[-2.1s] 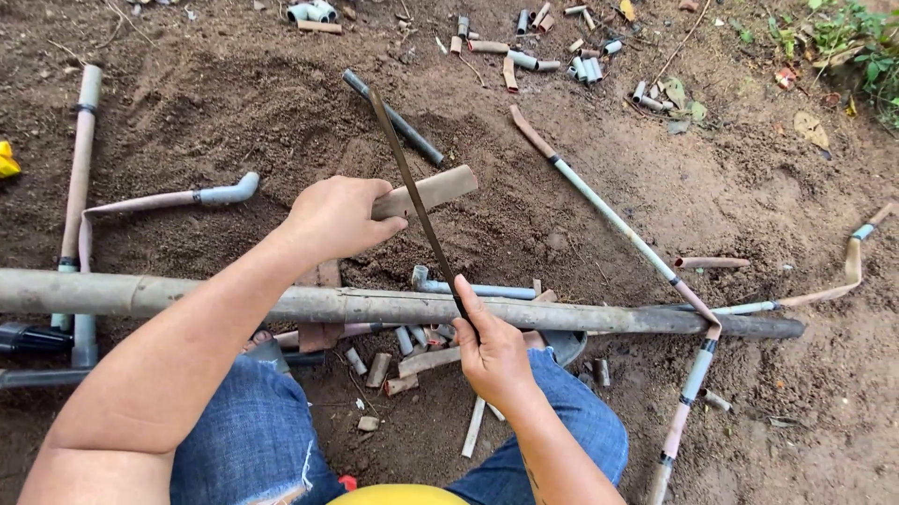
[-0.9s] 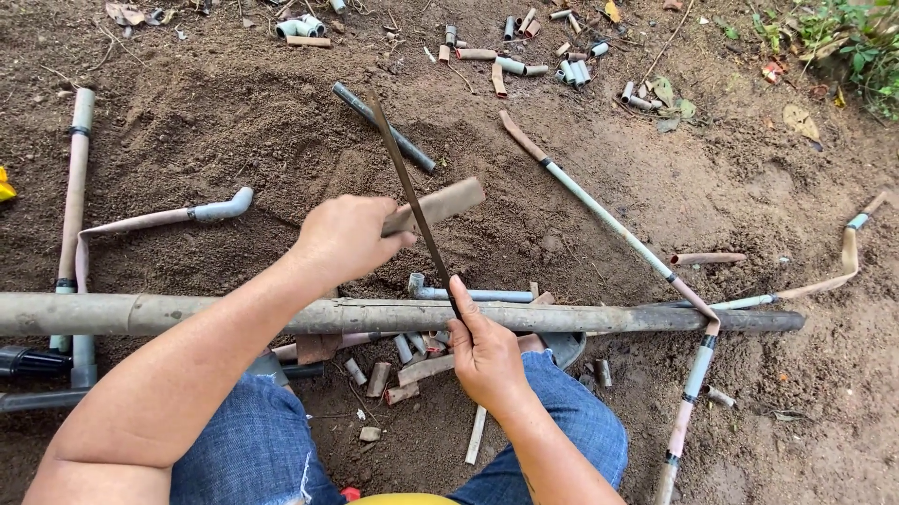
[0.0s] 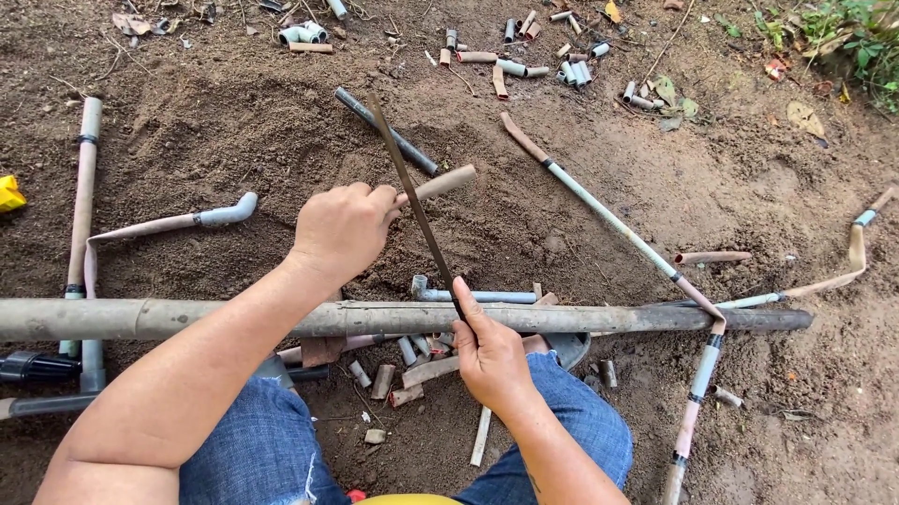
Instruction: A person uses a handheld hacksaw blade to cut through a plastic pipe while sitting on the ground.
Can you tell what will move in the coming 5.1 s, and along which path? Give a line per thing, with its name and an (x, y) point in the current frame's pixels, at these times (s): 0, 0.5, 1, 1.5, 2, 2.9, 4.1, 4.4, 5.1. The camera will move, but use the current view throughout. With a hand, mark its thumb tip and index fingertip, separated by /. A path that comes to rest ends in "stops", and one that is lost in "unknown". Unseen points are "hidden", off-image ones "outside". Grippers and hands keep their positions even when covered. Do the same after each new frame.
short flattened tan plastic pipe: (430, 188) (425, 184) (431, 193) (435, 203) (433, 203) (440, 216) (436, 208) (438, 210) (452, 225)
left hand: (393, 212)/(383, 202) (395, 198)/(375, 197) (393, 216)/(386, 203) (397, 217)/(382, 222) (399, 219)/(380, 221) (409, 232)/(385, 240) (408, 223)/(384, 234) (409, 226)/(388, 235) (425, 238)/(399, 245)

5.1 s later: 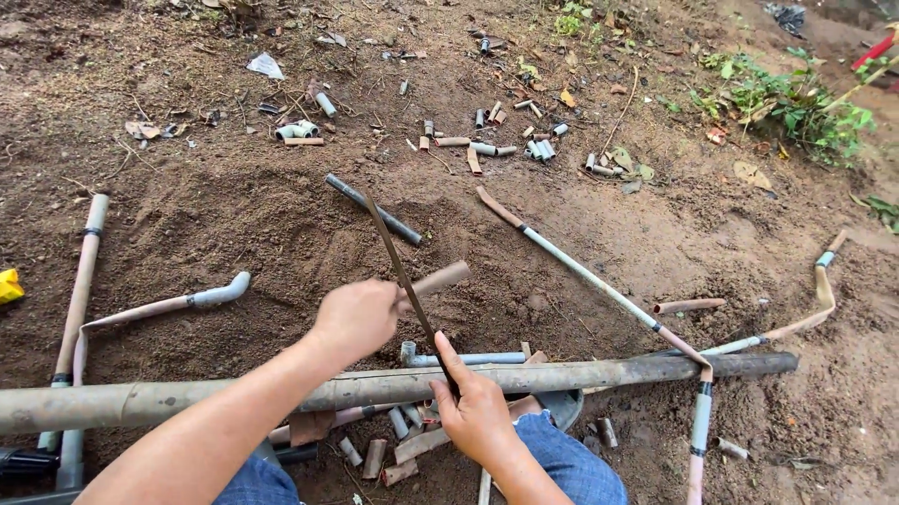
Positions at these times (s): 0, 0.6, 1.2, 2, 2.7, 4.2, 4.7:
dark hacksaw blade: (406, 283) (399, 273) (393, 275) stops
short flattened tan plastic pipe: (428, 285) (416, 261) (422, 277) (417, 280) (437, 309) (403, 251) (408, 273)
left hand: (404, 299)/(381, 308) (385, 285)/(374, 293) (391, 301)/(379, 308) (389, 302)/(376, 309) (404, 328)/(394, 330) (372, 275)/(355, 270) (373, 289)/(360, 288)

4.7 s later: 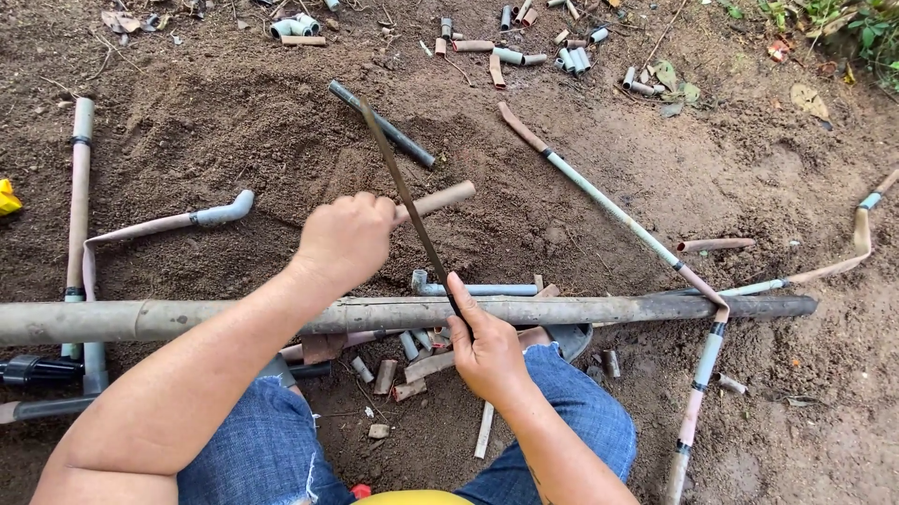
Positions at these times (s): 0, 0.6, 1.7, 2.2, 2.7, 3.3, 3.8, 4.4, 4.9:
short flattened tan plastic pipe: (428, 203) (443, 214) (434, 215) (436, 221) (433, 230) (428, 222) (445, 237) (445, 239) (435, 227)
left hand: (390, 218)/(376, 215) (405, 226)/(389, 227) (402, 231)/(385, 237) (404, 237)/(386, 241) (404, 246)/(388, 253) (400, 240)/(383, 248) (415, 251)/(399, 260) (414, 254)/(397, 261) (402, 253)/(385, 257)

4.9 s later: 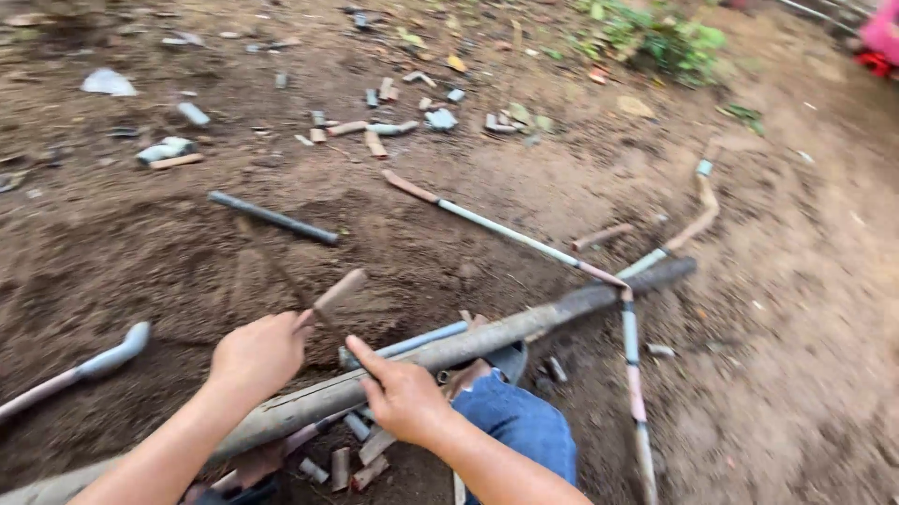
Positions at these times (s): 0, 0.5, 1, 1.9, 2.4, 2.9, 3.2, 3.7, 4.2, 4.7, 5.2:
dark hacksaw blade: (298, 292) (311, 291) (306, 307) (316, 317) (306, 312) (314, 297) (310, 296) (319, 296) stops
short flattened tan plastic pipe: (330, 297) (347, 310) (324, 308) (308, 318) (300, 311) (347, 322) (342, 307) (344, 300) (357, 314) (338, 297) (345, 303)
left hand: (302, 332)/(286, 342) (317, 339)/(298, 346) (298, 334)/(280, 357) (281, 342)/(266, 357) (278, 336)/(258, 361) (317, 352)/(298, 359) (313, 339)/(300, 347) (314, 324)/(298, 341) (323, 342)/(310, 352) (311, 321)/(292, 337) (319, 329)/(302, 346)

